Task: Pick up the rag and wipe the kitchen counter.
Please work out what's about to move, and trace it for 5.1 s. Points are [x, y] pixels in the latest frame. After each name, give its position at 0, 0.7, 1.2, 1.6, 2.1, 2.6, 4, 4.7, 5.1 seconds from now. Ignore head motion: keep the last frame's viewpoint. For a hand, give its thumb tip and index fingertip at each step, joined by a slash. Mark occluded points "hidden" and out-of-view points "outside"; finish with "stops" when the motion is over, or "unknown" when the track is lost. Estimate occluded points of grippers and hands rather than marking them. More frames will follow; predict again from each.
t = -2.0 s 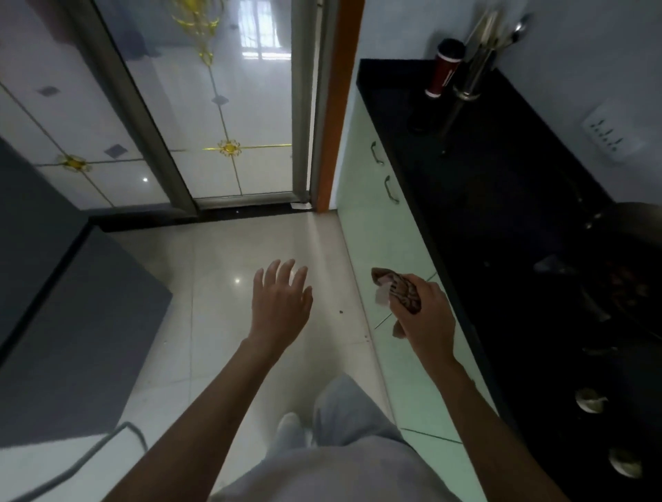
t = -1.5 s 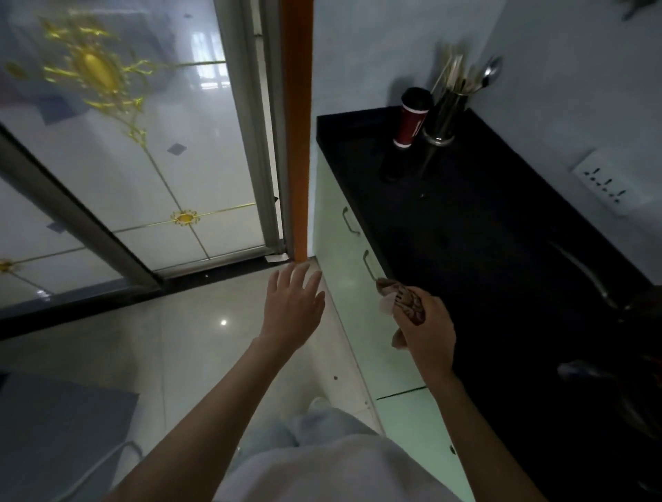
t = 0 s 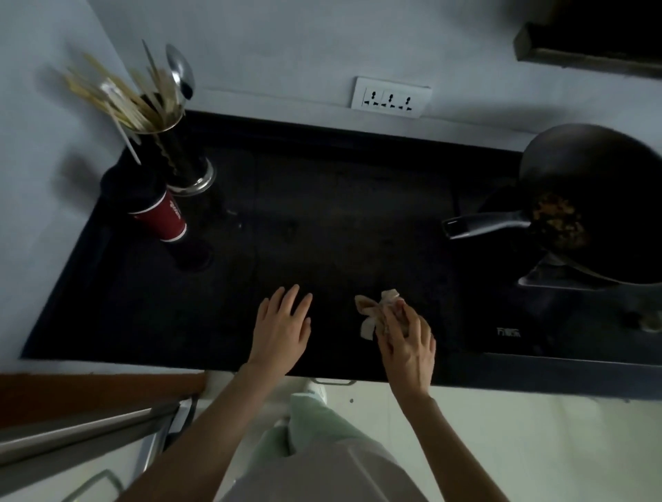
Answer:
crumpled patterned rag: [383, 315] [416, 248] [403, 293] [364, 253] [407, 254] [443, 298] [441, 305] [404, 315] [418, 290]
left hand: [305, 322]/[304, 299] [317, 292]/[314, 275] [316, 293]/[314, 276] [316, 294]/[312, 278] [317, 297]/[313, 279] [319, 296]/[314, 278] [334, 322]/[339, 298] [329, 325]/[337, 301] [335, 321]/[339, 302]
right hand: [386, 329]/[390, 308] [401, 251]/[418, 252] [392, 299]/[400, 291] [352, 263]/[357, 248] [390, 262]/[406, 248] [431, 303]/[448, 294] [426, 307]/[441, 298] [388, 319]/[400, 308] [408, 292]/[420, 280]

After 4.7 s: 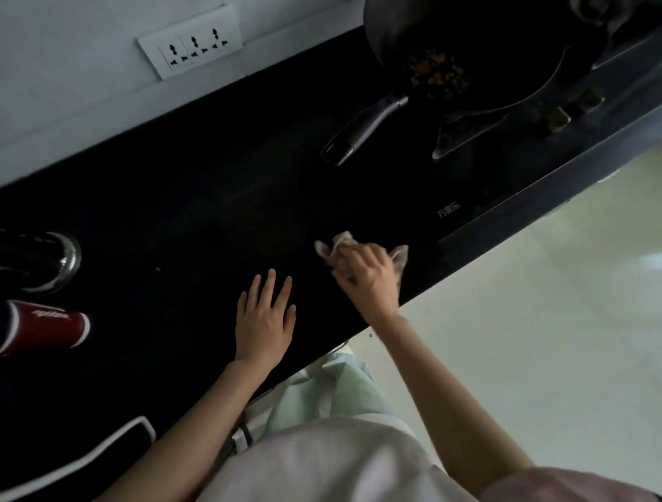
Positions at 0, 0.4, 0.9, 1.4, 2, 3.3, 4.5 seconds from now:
crumpled patterned rag: [352, 257] [351, 225] [325, 214] [306, 200] [269, 185] [245, 132] [190, 154]
left hand: [291, 311]/[285, 284] [293, 306]/[288, 283] [288, 297]/[283, 278] [249, 245]/[237, 229] [250, 247]/[238, 229] [248, 245]/[237, 229] [241, 246]/[230, 231]
right hand: [339, 270]/[345, 253] [342, 233]/[347, 215] [323, 222]/[319, 204] [313, 209]/[302, 191] [272, 197]/[263, 179] [241, 145]/[240, 133] [194, 174]/[184, 157]

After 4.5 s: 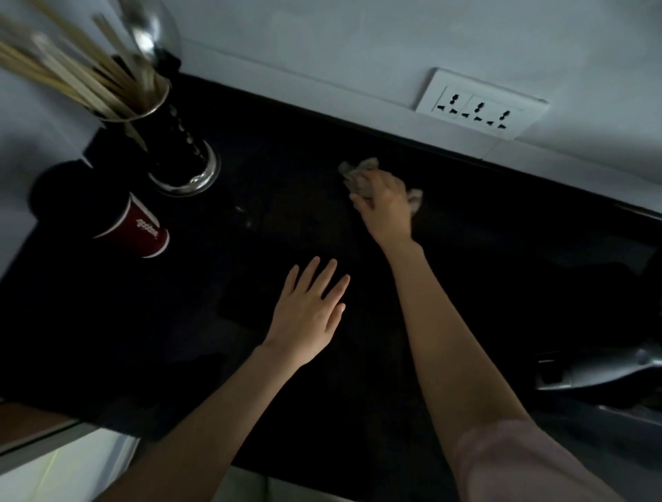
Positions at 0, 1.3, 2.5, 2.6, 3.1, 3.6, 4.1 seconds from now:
crumpled patterned rag: [370, 182] [275, 155] [351, 209] [329, 198] [392, 293] [337, 352] [349, 293]
left hand: [338, 306]/[340, 278] [251, 322]/[248, 292] [248, 321]/[247, 290] [249, 324]/[247, 291] [248, 321]/[247, 287] [249, 325]/[247, 289] [264, 373]/[268, 339]
right hand: [357, 200]/[363, 179] [268, 173]/[272, 155] [342, 219]/[350, 202] [318, 215]/[323, 195] [389, 306]/[395, 284] [330, 376]/[331, 346] [337, 313]/[343, 287]

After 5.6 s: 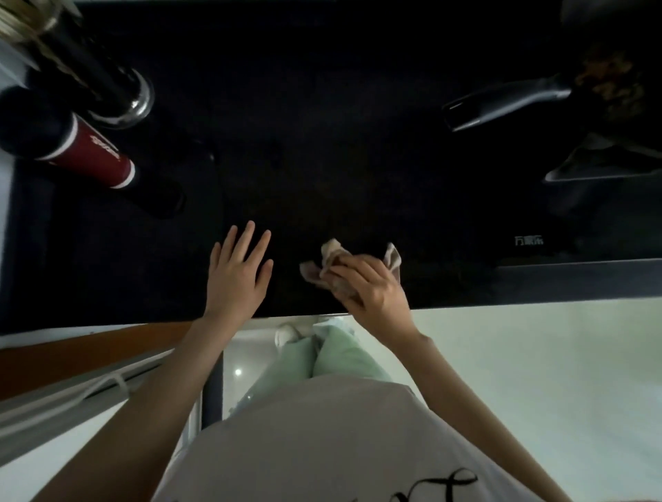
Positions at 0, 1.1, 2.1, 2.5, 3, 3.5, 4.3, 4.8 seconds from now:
crumpled patterned rag: [341, 266] [325, 184] [245, 283] [262, 157] [250, 189] [194, 207] [205, 219] [160, 202]
left hand: [268, 263]/[264, 234] [204, 289]/[197, 267] [197, 301]/[193, 277] [199, 300]/[195, 277] [197, 298]/[195, 277] [198, 299]/[193, 277] [199, 298]/[194, 277] [143, 315]/[135, 298]
right hand: [340, 283]/[335, 267] [323, 199]/[321, 174] [250, 300]/[236, 288] [260, 169]/[258, 151] [258, 197]/[246, 181] [208, 222]/[190, 207] [221, 236]/[202, 220] [171, 224]/[157, 207]

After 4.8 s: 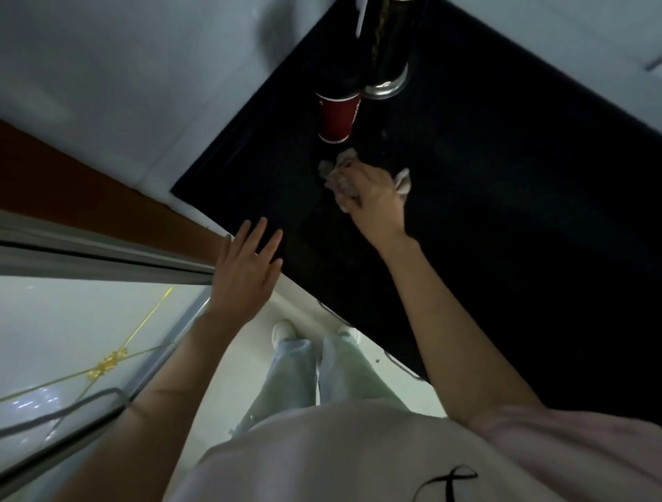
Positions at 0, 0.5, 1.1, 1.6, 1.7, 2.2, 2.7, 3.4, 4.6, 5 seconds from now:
crumpled patterned rag: [352, 178] [365, 196] [339, 222] [314, 217] [337, 201] [316, 254] [298, 238] [288, 248] [480, 378] [401, 321]
left hand: [277, 259]/[275, 237] [257, 261]/[261, 239] [254, 264]/[260, 237] [255, 258]/[260, 237] [256, 257]/[261, 236] [253, 260]/[258, 238] [237, 246]/[247, 221] [237, 252]/[247, 223] [323, 304]/[341, 285] [326, 306]/[343, 284]
right hand: [347, 202]/[345, 179] [364, 209]/[366, 187] [339, 233]/[341, 211] [321, 235]/[313, 209] [339, 216]/[336, 191] [321, 273]/[315, 246] [285, 248]/[293, 233] [280, 263]/[281, 243] [465, 396]/[487, 388] [387, 333]/[399, 317]

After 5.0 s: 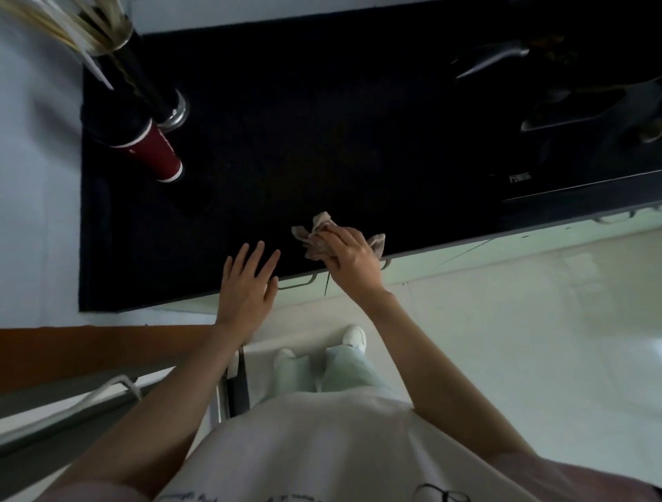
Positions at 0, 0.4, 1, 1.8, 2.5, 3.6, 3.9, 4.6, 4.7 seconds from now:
crumpled patterned rag: [326, 237] [391, 201] [416, 161] [418, 159] [402, 227] outside outside outside outside
left hand: [274, 277]/[273, 255] [277, 262]/[273, 242] [313, 243]/[305, 226] [313, 244]/[305, 225] [330, 240]/[328, 225] outside outside outside outside
right hand: [326, 253]/[322, 236] [388, 215]/[384, 200] [415, 180]/[417, 159] [414, 175]/[418, 158] [397, 244]/[411, 226] outside outside outside outside

